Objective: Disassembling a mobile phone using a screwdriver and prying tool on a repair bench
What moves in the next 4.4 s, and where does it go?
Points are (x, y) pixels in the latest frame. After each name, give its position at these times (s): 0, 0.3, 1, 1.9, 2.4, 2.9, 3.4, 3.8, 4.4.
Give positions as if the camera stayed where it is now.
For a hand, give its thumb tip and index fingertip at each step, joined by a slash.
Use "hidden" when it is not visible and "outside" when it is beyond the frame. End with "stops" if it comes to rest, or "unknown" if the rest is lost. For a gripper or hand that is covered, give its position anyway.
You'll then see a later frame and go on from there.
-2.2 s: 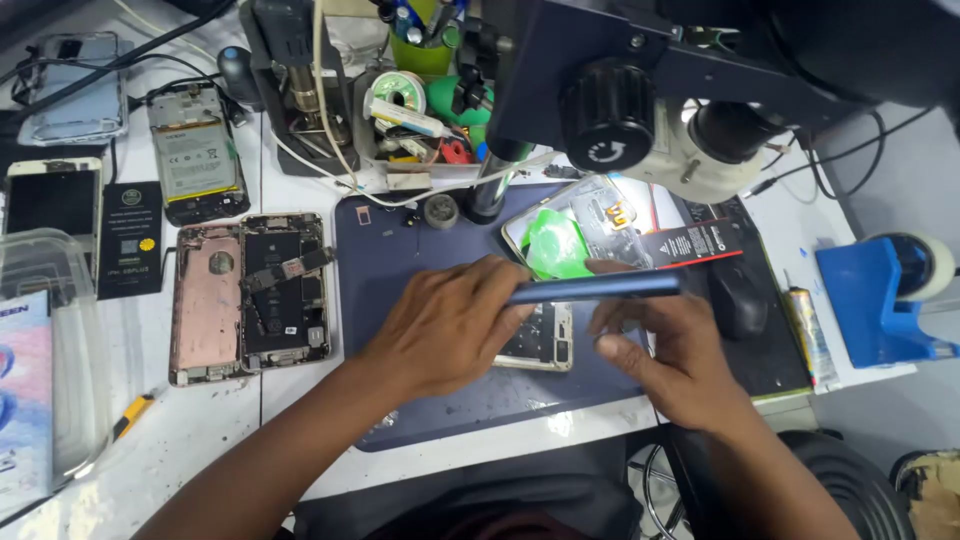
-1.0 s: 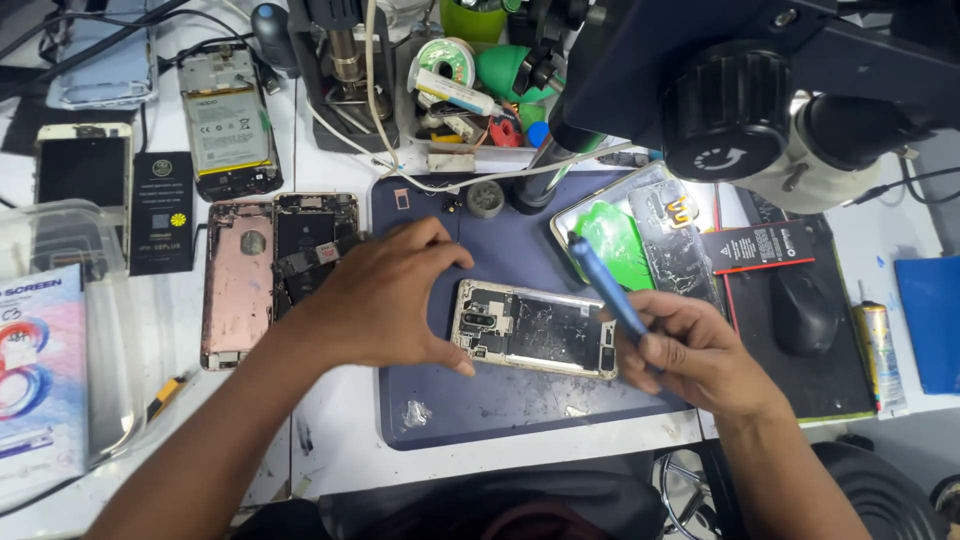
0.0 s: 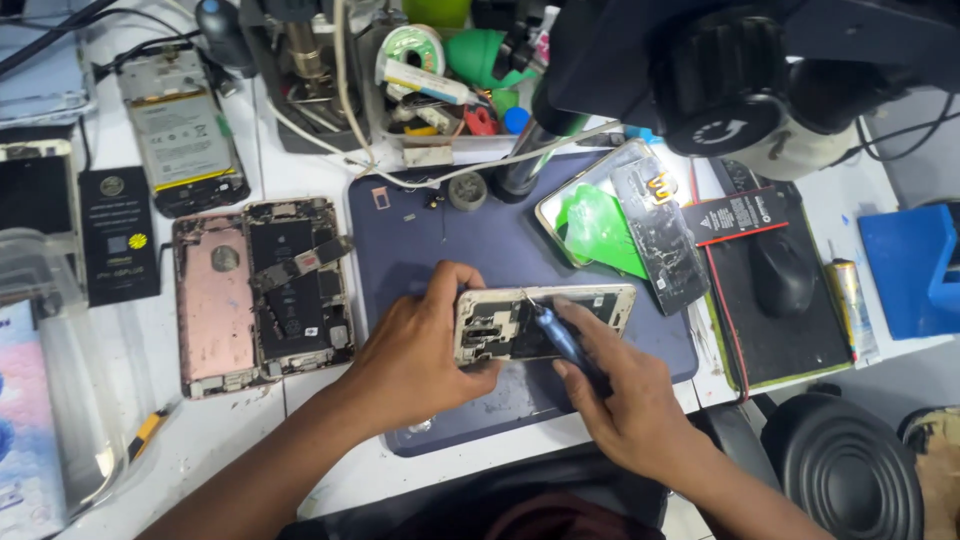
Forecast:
blue electric screwdriver: (570, 348) (561, 358) (557, 361) (551, 374) (557, 363) (555, 362) (548, 366) (601, 344) (543, 327)
left hand: (501, 370)/(478, 295) (512, 375)/(506, 296) (515, 378)/(507, 302) (517, 377)/(506, 303) (515, 376)/(503, 302) (512, 378)/(499, 300) (516, 377)/(502, 297) (512, 380)/(501, 300) (506, 377)/(509, 293)
right hand: (562, 369)/(563, 306) (558, 376)/(548, 319) (554, 373)/(545, 320) (545, 385)/(535, 332) (553, 377)/(546, 325) (551, 377)/(545, 324) (542, 378)/(536, 324) (558, 342)/(566, 321) (515, 312)/(514, 315)

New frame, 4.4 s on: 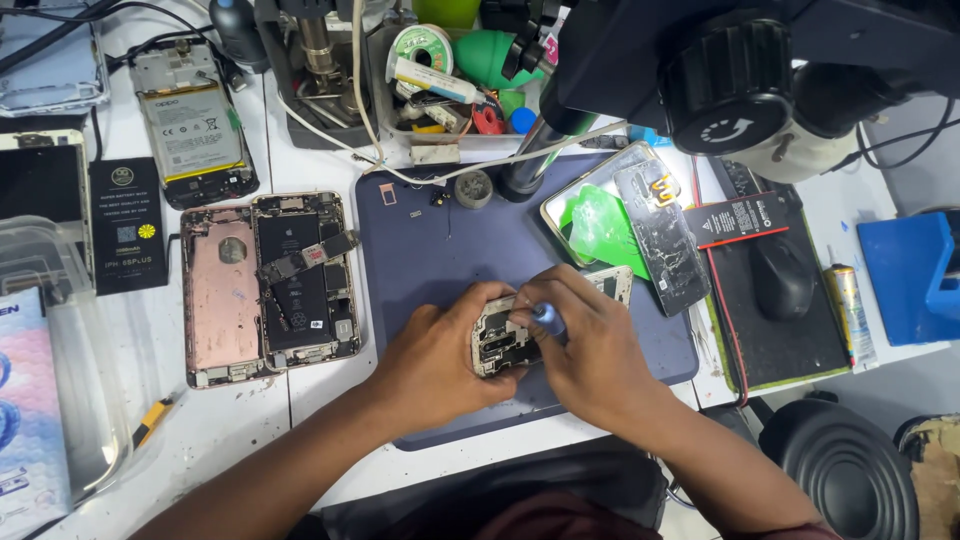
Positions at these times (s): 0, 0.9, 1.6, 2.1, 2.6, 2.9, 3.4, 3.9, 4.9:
blue electric screwdriver: (552, 322) (550, 234) (574, 275) (543, 359) (539, 356) (536, 355) (540, 353) (532, 359) (530, 367)
right hand: (524, 307)/(523, 310) (532, 242)/(528, 233) (565, 291)/(546, 250) (531, 365)/(536, 320) (527, 365)/(532, 321) (526, 365)/(528, 322) (533, 363)/(531, 320) (525, 370)/(522, 325) (524, 376)/(518, 334)

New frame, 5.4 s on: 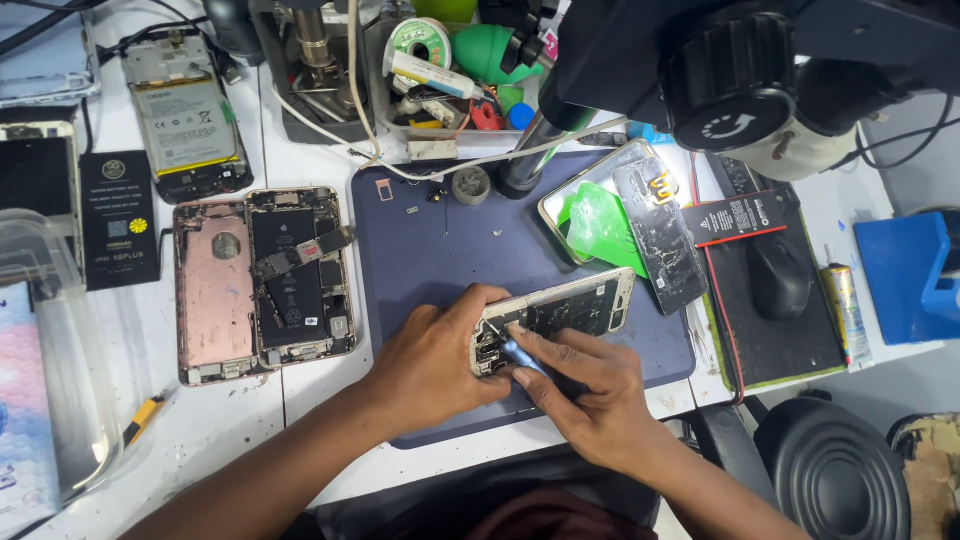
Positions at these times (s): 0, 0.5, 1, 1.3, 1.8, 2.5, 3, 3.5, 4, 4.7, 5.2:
blue electric screwdriver: (525, 359) (527, 324) (525, 324) (525, 326) (520, 326) (577, 327) (545, 294) (613, 292) (575, 263) (559, 306) (555, 309)
opened phone with cream frame: (550, 320) (544, 308) (544, 310) (545, 311) (544, 309) (539, 316) (538, 341) (482, 341) (464, 359) (474, 354) (472, 357)
left hand: (507, 385)/(504, 304) (513, 357)/(510, 298) (514, 358)/(510, 292) (514, 360)/(512, 293) (514, 360)/(510, 293) (513, 347)/(510, 312) (510, 358)/(514, 351) (464, 268)/(473, 264) (509, 318)/(500, 286) (515, 316)/(497, 291) (513, 318)/(499, 294)
right hand: (520, 372)/(515, 327) (541, 337)/(524, 303) (536, 334)/(519, 298) (532, 339)/(515, 299) (531, 340)/(511, 303) (524, 336)/(535, 287) (526, 265)/(517, 265) (565, 260)/(561, 289) (540, 278)/(542, 258) (562, 313)/(540, 277) (561, 319)/(541, 285)

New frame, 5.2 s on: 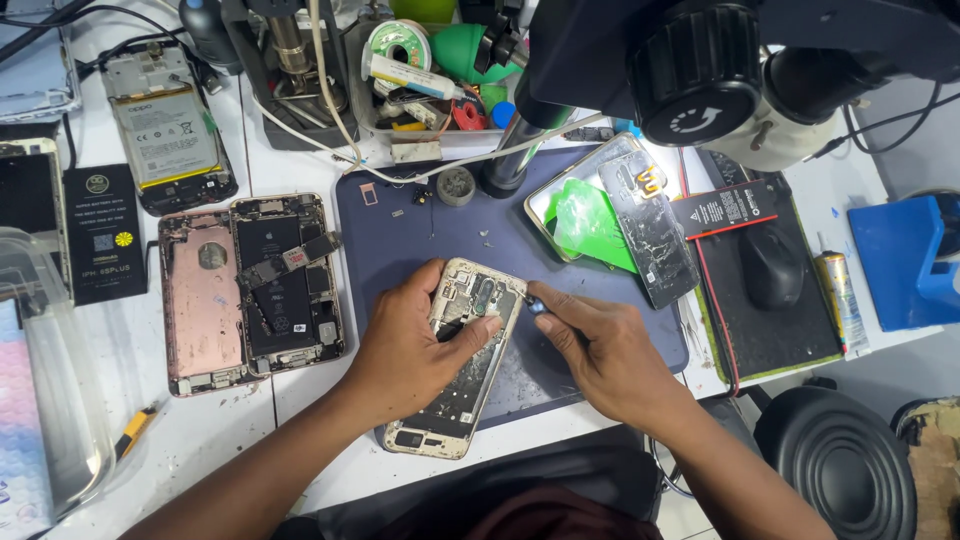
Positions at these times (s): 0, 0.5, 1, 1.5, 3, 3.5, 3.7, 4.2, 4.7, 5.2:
blue electric screwdriver: (540, 307) (560, 309) (535, 279) (554, 268) (517, 307) (523, 309) (523, 311) (533, 314) (562, 309) (554, 320)
opened phone with cream frame: (456, 359) (455, 360) (450, 363) (451, 367) (447, 381) (449, 382) (449, 381) (450, 387) (449, 381) (454, 369)
left hand: (495, 318)/(482, 294) (495, 321)/(480, 293) (490, 326)/(480, 296) (495, 328)/(487, 301) (488, 345)/(489, 314) (490, 347)/(490, 316) (487, 349)/(488, 318) (490, 358)/(496, 324) (495, 354)/(494, 319) (497, 331)/(491, 301)
right hand: (546, 318)/(525, 284) (526, 308)/(529, 286) (521, 292)/(530, 290) (534, 287)/(556, 288) (516, 316)/(493, 282) (526, 312)/(496, 274) (524, 313)/(494, 278) (549, 322)/(512, 295) (520, 317)/(523, 295) (544, 321)/(526, 292)

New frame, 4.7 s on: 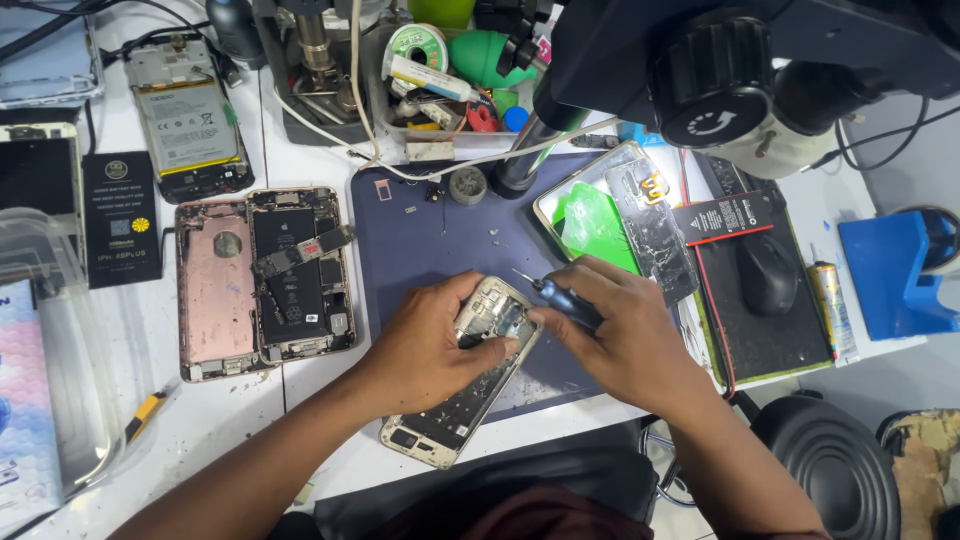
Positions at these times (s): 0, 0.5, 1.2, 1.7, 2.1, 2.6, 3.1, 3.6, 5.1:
blue electric screwdriver: (573, 306) (563, 318) (550, 315) (551, 309) (536, 300) (534, 301) (540, 302) (547, 304) (559, 304)
left hand: (506, 348)/(506, 315) (509, 326)/(504, 297) (505, 330)/(500, 301) (506, 331)/(501, 302) (503, 339)/(500, 306) (503, 344)/(505, 310) stops
right hand: (532, 313)/(535, 292) (555, 318)/(538, 290) (550, 322)/(536, 290) (545, 315)/(531, 278) (534, 309)/(512, 272) (530, 305)/(500, 275) (541, 307)/(500, 279) (536, 310)/(498, 283) (510, 306)/(511, 292)

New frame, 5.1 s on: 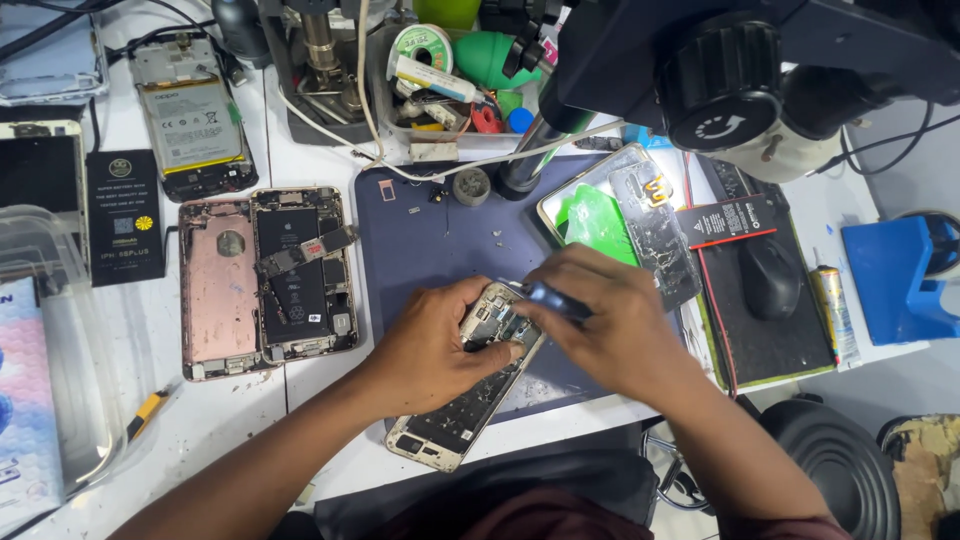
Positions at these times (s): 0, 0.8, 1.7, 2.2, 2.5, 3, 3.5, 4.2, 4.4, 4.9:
blue electric screwdriver: (564, 305) (521, 278) (551, 275) (580, 277) (581, 307) stops
opened phone with cream frame: (465, 378) (460, 382) (466, 383) (469, 381) (469, 377) (470, 375) (469, 371) (474, 345) stops
left hand: (508, 349)/(509, 319) (499, 349)/(500, 319) (509, 360)/(510, 331) (522, 356)/(515, 341) (521, 350)/(508, 334) (522, 349)/(504, 339) (522, 339)/(509, 317) (508, 306)/(501, 275) stops
right hand: (517, 306)/(518, 292) (507, 294)/(521, 287) (541, 284)/(549, 258) (582, 309)/(595, 285) (789, 529)/(805, 471) (583, 369)/(606, 323) (603, 351)/(608, 313) (688, 322)/(692, 327) (689, 328)/(699, 344) (693, 339)/(691, 327)

